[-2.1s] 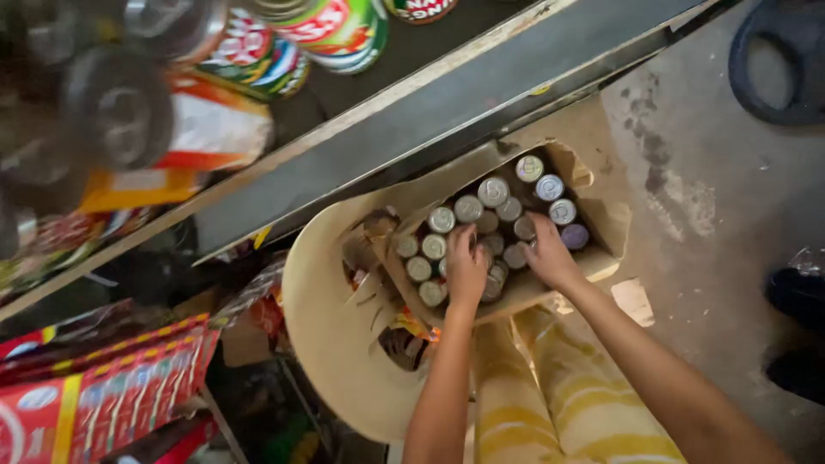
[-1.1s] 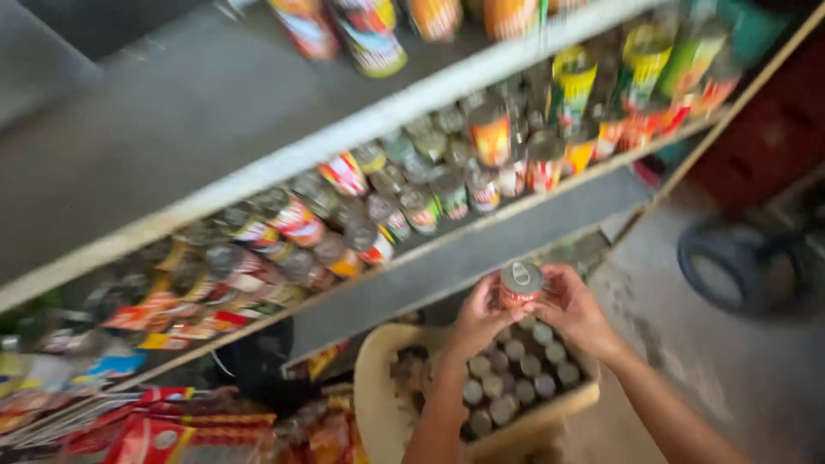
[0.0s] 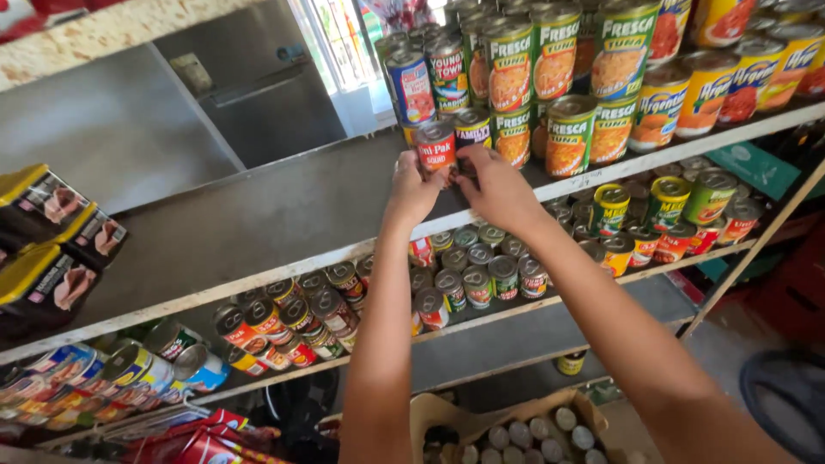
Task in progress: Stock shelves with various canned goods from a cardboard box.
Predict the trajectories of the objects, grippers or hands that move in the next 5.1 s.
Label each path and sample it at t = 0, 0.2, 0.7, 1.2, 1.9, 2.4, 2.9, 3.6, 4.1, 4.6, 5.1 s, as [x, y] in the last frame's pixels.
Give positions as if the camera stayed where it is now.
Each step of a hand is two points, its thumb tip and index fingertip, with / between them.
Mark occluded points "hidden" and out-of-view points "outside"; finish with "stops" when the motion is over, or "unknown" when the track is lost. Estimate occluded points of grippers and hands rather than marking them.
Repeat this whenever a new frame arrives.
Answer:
red Uni-Pak squid can: [507, 403] [507, 403] [507, 403] [507, 403] [519, 399] [557, 381] [523, 194] [406, 81] [410, 81] [401, 85] [401, 85]
left hand: [445, 169]/[428, 160] [444, 168]/[417, 150] [519, 331]/[521, 309] [511, 417]/[512, 407] [519, 416]/[514, 400] [547, 407]/[531, 378] [521, 230]/[487, 180] [415, 110]/[375, 75] [428, 118]/[386, 89] [474, 285]/[472, 279] [490, 386]/[490, 380]
right hand: [459, 182]/[461, 155] [463, 183]/[459, 166] [528, 331]/[520, 325] [524, 433]/[519, 426] [521, 418]/[517, 387] [551, 401]/[551, 376] [528, 228]/[553, 206] [419, 103]/[424, 76] [448, 107]/[447, 71] [482, 289]/[481, 279] [527, 408]/[521, 396]

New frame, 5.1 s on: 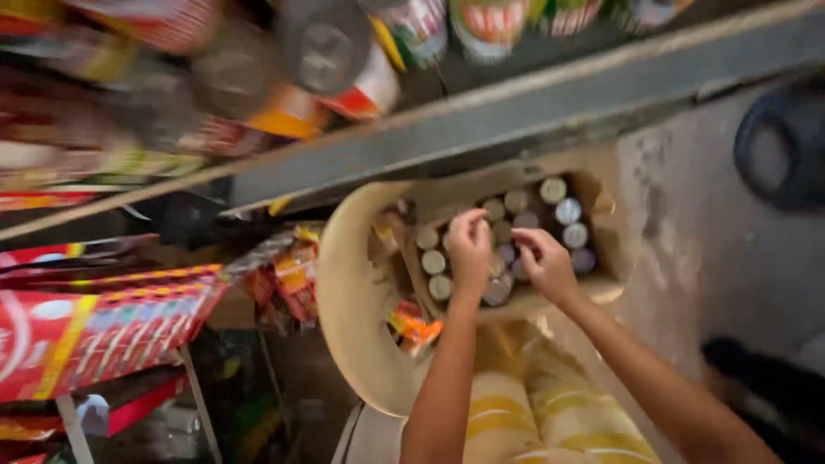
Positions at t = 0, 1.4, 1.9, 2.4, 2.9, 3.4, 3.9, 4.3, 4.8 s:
left hand: [481, 222]/[481, 214] [518, 209]/[525, 187] unknown
right hand: [524, 246]/[517, 230] [548, 258]/[564, 202] outside unknown

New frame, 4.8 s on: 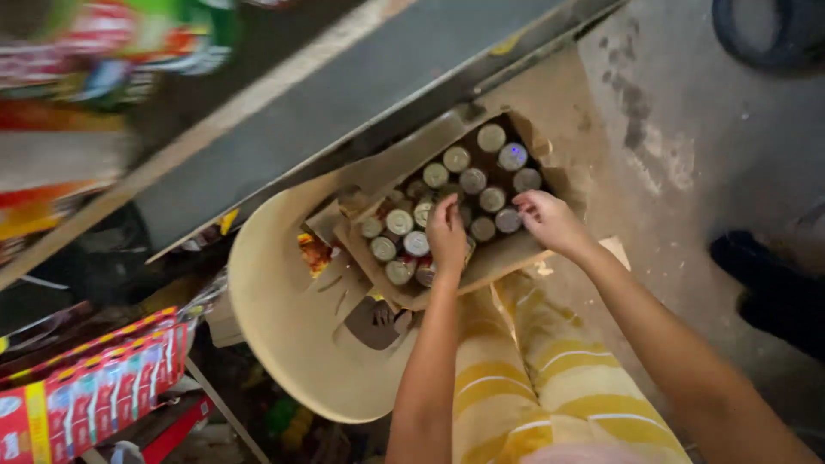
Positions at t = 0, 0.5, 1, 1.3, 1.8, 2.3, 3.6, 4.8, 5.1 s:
Family's sardines can: hidden [430, 202] [441, 203] [454, 166] [294, 278] hidden hidden hidden hidden
left hand: [454, 206]/[454, 195] [418, 199]/[415, 188] [423, 195]/[429, 187] [429, 198]/[421, 178] [344, 361]/[259, 178] unknown
right hand: [522, 213]/[517, 200] [457, 210]/[446, 180] [460, 205]/[438, 185] [453, 196]/[451, 153] [405, 290]/[390, 105] unknown

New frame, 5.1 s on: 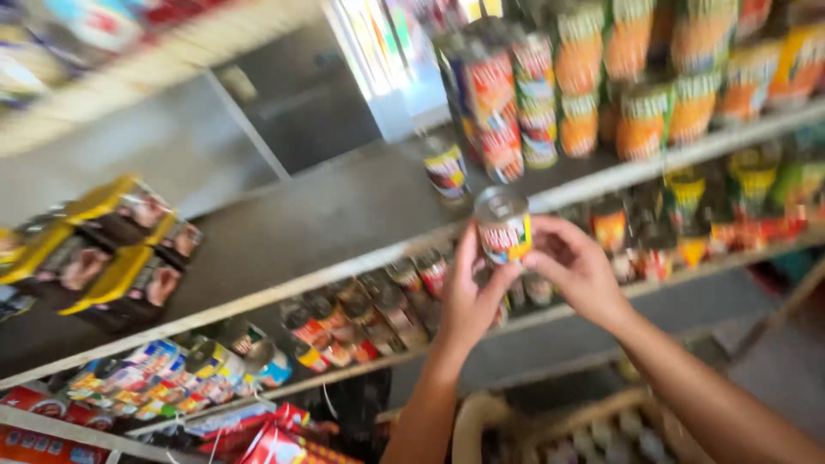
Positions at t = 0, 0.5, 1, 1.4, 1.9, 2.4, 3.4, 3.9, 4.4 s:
Family's sardines can: [446, 169] [446, 169] [450, 203] [440, 179] [443, 159] [449, 142] stops
green Young's Town sardines can: [504, 226] [435, 152] [436, 142] [427, 130] [432, 114] [440, 103] [436, 92] stops
left hand: [518, 268]/[482, 216] [441, 180]/[408, 145] [462, 204]/[438, 179] [457, 190]/[425, 167] [444, 155]/[422, 147] [438, 146]/[432, 144] [472, 229]/[470, 200] [612, 449]/[615, 447] [582, 457]/[579, 446]
right hand: [530, 263]/[527, 230] [451, 188]/[451, 144] [460, 184]/[471, 175] [454, 187]/[451, 181] [449, 171]/[452, 161] [461, 179]/[451, 157] [489, 241]/[475, 224] [632, 461]/[621, 463] outside/[619, 451]

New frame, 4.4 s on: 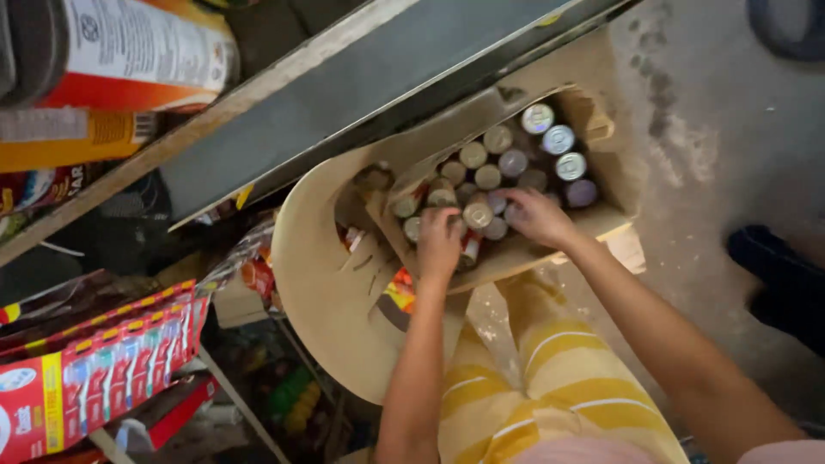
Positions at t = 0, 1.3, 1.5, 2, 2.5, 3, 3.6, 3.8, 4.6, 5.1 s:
yellow and red 555 sardines can: hidden hidden hidden hidden hidden hidden hidden [444, 200] [499, 215] hidden

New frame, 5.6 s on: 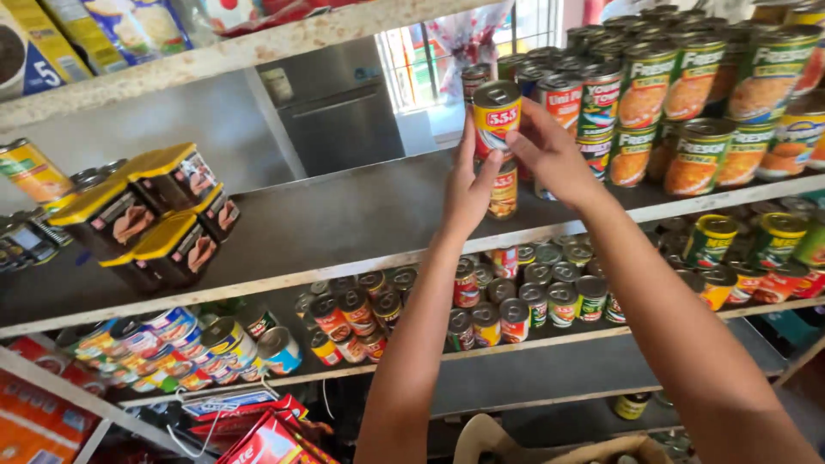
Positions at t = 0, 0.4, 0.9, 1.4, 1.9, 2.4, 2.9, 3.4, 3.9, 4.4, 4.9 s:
yellow 555 can: [503, 189] [503, 189] [496, 181] [490, 148] [497, 143] [506, 134] stops
yellow and red 555 sardines can: [498, 121] [493, 124] [491, 126] [486, 102] [494, 97] [504, 91] stops
red-labelled can with silver lid: [571, 452] [571, 452] [571, 452] [571, 452] [571, 452] [571, 452] [571, 452] [571, 452] outside [620, 442] [605, 240]
left hand: [498, 150]/[466, 110] [496, 155]/[471, 122] [497, 203]/[477, 185] [491, 171]/[471, 147] [483, 156]/[475, 147] [497, 170]/[507, 153] [612, 416]/[612, 406] [582, 441]/[593, 437] outside [616, 456]/[602, 420] [602, 273]/[580, 225]
right hand: [507, 135]/[506, 99] [507, 154]/[504, 125] [511, 185]/[521, 182] [491, 178]/[495, 168] [493, 193]/[497, 161] [522, 198]/[509, 169] [620, 423]/[605, 415] outside/[609, 461] outside/[591, 454] outside/[618, 454] [606, 277]/[620, 236]

